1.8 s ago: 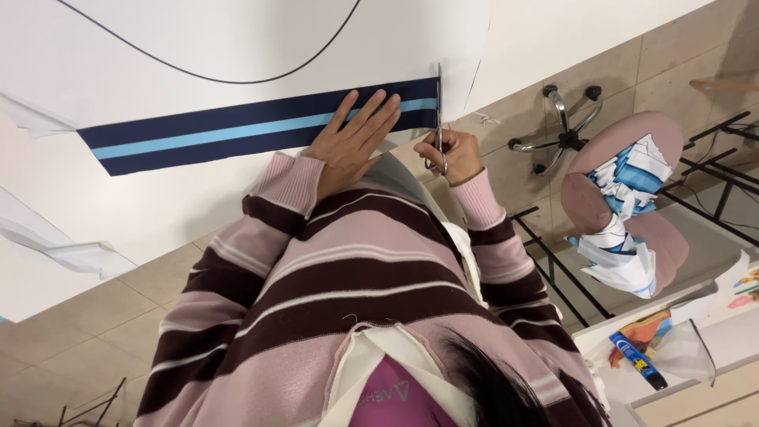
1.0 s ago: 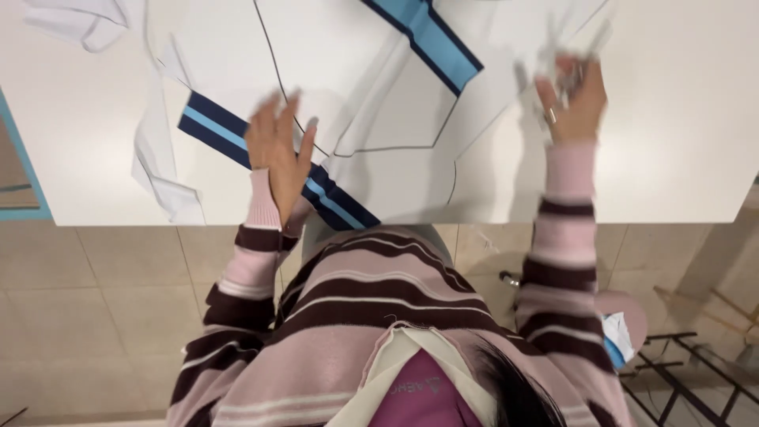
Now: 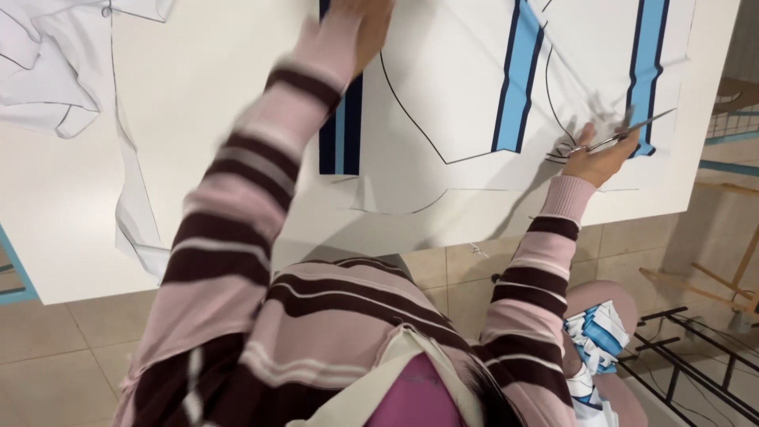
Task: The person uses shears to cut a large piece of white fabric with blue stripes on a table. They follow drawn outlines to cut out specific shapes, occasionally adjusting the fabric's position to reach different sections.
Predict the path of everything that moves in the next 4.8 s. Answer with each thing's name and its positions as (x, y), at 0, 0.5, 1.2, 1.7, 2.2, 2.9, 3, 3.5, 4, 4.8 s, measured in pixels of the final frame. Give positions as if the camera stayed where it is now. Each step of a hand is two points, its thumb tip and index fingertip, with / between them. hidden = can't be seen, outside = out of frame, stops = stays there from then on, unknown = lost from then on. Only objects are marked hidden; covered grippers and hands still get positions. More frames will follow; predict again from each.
metal shears: (623, 133) (599, 145) (381, 269) (386, 254) (387, 252) (385, 249) (384, 246) (385, 244) (385, 242) (388, 235)
white fabric with blue stripes: (498, 83) (488, 117) (445, 181) (436, 197) (434, 191) (430, 187) (430, 186) (431, 181) stops
left hand: (377, 28)/outside (359, 202)/(361, 169) (350, 225)/(352, 220) (348, 226)/(350, 221) (349, 225)/(352, 217) (355, 230)/(366, 223) stops
right hand: (584, 131)/(631, 125) (575, 145)/(605, 141) (372, 287)/(375, 281) (375, 271)/(374, 271) (373, 272)/(378, 276) (372, 269)/(376, 276) (370, 266)/(375, 273) (371, 266)/(377, 272) (370, 262)/(376, 268) (373, 255)/(381, 264)

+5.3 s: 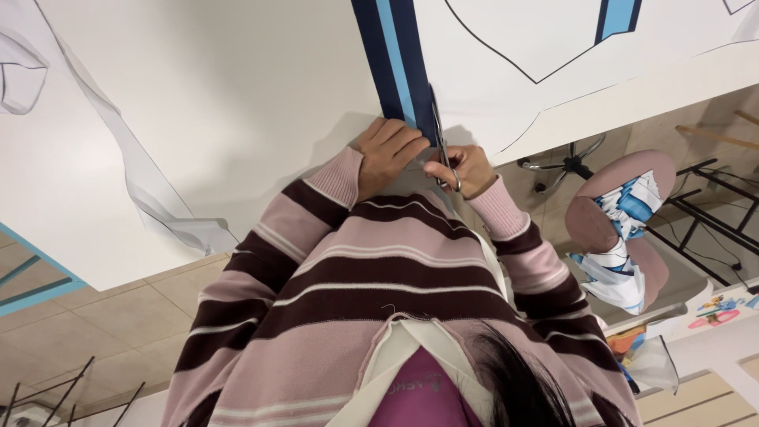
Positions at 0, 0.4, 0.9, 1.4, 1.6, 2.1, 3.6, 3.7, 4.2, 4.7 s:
metal shears: (442, 140) (443, 137) (441, 126) (444, 114) (444, 114) (447, 103) (449, 77) (448, 74) (449, 56) (453, 37)
white fabric with blue stripes: (519, 53) (520, 51) (521, 47) (529, 45) (531, 43) (535, 42) (540, 27) (541, 25) (545, 16) (551, 6)
right hand: (426, 166)/(433, 175) (427, 165)/(435, 170) (424, 156)/(433, 163) (426, 147)/(435, 155) (426, 146)/(439, 155) (429, 136)/(441, 147) (429, 108)/(446, 123) (430, 105)/(445, 120) (427, 91)/(445, 105) (429, 72)/(445, 91)

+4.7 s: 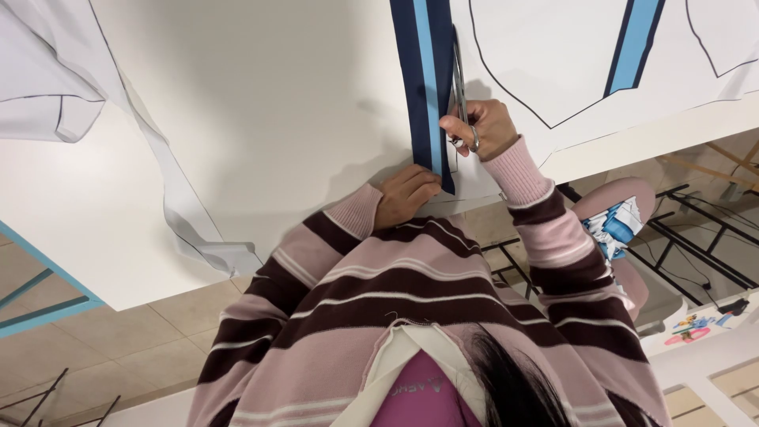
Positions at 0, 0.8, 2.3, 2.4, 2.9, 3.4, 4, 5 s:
metal shears: (461, 90) (460, 75) (458, 28) (458, 29) (462, 10) outside outside outside
white fabric with blue stripes: (549, 71) (555, 65) outside outside outside outside outside outside
left hand: (430, 195)/(434, 187) (430, 195)/(435, 185) (426, 177)/(441, 165) (426, 175)/(441, 164) (425, 173)/(436, 163) stops
right hand: (440, 120)/(453, 135) (438, 106)/(454, 122) (438, 65)/(450, 81) (438, 67)/(452, 82) (438, 49)/(453, 65) (439, 35)/(454, 51) (441, 2)/(456, 24) outside

